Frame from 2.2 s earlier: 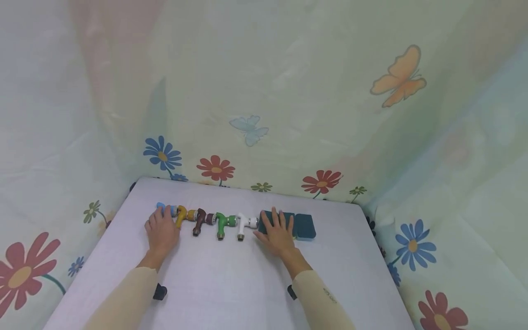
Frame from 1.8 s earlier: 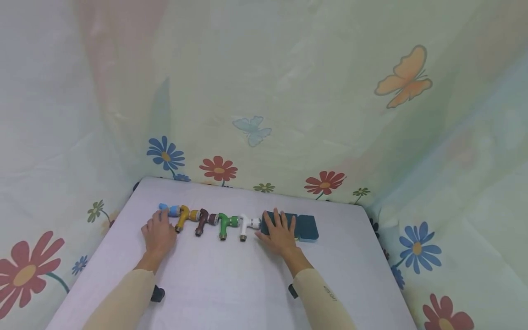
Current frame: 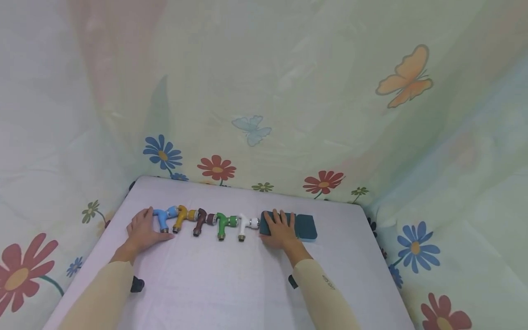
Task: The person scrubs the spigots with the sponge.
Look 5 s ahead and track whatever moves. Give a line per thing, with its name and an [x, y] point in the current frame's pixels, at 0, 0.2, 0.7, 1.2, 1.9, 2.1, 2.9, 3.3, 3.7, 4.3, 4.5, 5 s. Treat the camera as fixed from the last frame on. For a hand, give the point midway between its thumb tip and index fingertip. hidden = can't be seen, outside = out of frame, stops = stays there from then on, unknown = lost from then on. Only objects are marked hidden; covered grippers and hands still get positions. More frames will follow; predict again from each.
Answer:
blue spigot: [163, 216] [163, 216] [164, 216] [184, 207] [211, 218] [214, 220] [223, 221] [229, 214] [229, 217] [233, 230] [234, 230] [230, 222]
pink sponge with dark green scouring pad: [267, 221] [267, 221] [268, 222] [268, 222] [260, 215] [250, 214] [237, 219] [239, 219] [240, 219] [244, 215] stops
left hand: [174, 221] [174, 222] [174, 221] [194, 212] [222, 222] [226, 223] [238, 225] [246, 225] [246, 227] [248, 229] [249, 229] [244, 226]
right hand: [274, 224] [274, 223] [274, 224] [274, 223] [269, 215] [259, 214] [243, 222] [244, 223] [244, 222] [249, 218] stops

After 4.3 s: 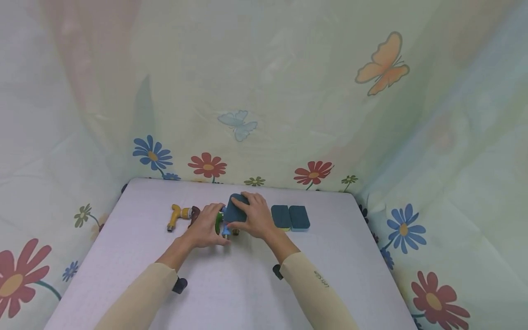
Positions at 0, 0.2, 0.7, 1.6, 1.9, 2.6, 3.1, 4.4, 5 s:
blue spigot: [224, 224] [226, 224] [222, 217] [225, 218] [221, 215] [224, 218] [220, 213] [225, 207] [226, 208]
pink sponge with dark green scouring pad: [236, 209] [238, 208] [236, 210] [242, 204] [234, 210] [243, 205] [249, 204] [243, 206] [238, 206]
left hand: [241, 223] [242, 223] [237, 220] [239, 222] [236, 220] [237, 221] [232, 216] [240, 212] [240, 209]
right hand: [241, 212] [244, 211] [243, 213] [247, 204] [240, 211] [249, 203] [256, 200] [255, 199] [250, 199]

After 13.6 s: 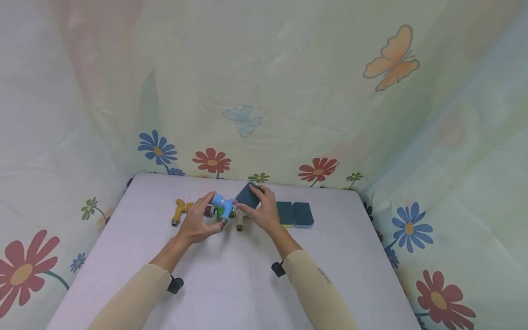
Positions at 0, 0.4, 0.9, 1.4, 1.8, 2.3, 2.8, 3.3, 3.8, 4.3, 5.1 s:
blue spigot: [226, 205] [225, 205] [226, 204] [222, 211] [218, 220] [207, 240] [203, 245] stops
pink sponge with dark green scouring pad: [248, 196] [251, 197] [242, 198] [238, 204] [235, 210] [238, 208] stops
left hand: [232, 207] [230, 207] [231, 207] [228, 214] [224, 226] [214, 244] [212, 250] [193, 217] [188, 213] [195, 214] [190, 211]
right hand: [255, 195] [259, 194] [256, 191] [248, 196] [244, 202] [249, 201] [251, 202] stops

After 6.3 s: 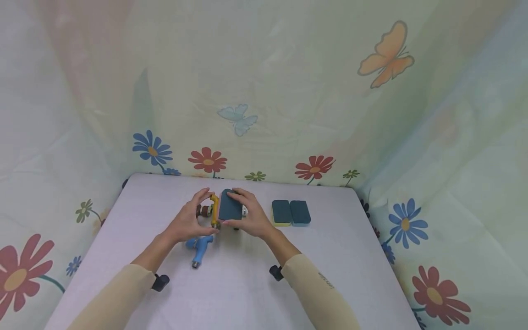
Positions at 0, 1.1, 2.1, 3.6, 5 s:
yellow spigot: [215, 208] [223, 211] [225, 212] [226, 211] [221, 210]
pink sponge with dark green scouring pad: [230, 206] [243, 199] [241, 201] [244, 201] [239, 206]
right hand: [238, 207] [249, 198] [250, 200] [251, 199] [248, 204]

